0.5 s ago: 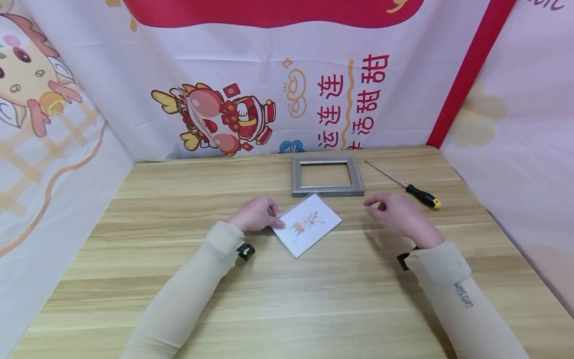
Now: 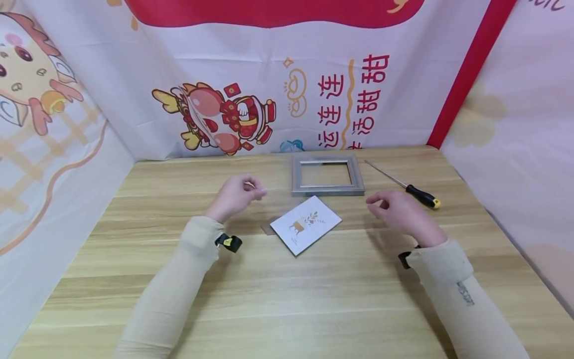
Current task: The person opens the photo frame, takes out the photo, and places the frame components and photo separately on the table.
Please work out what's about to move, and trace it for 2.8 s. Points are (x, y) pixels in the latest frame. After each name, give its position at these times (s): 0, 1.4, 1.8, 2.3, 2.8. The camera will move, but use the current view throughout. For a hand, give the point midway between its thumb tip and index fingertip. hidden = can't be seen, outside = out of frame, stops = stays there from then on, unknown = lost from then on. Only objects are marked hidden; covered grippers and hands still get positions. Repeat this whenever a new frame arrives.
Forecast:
left hand: (260, 191) (228, 196) (229, 199) (228, 192) (244, 216)
right hand: (363, 205) (362, 208) (361, 209) (347, 208) (324, 216)

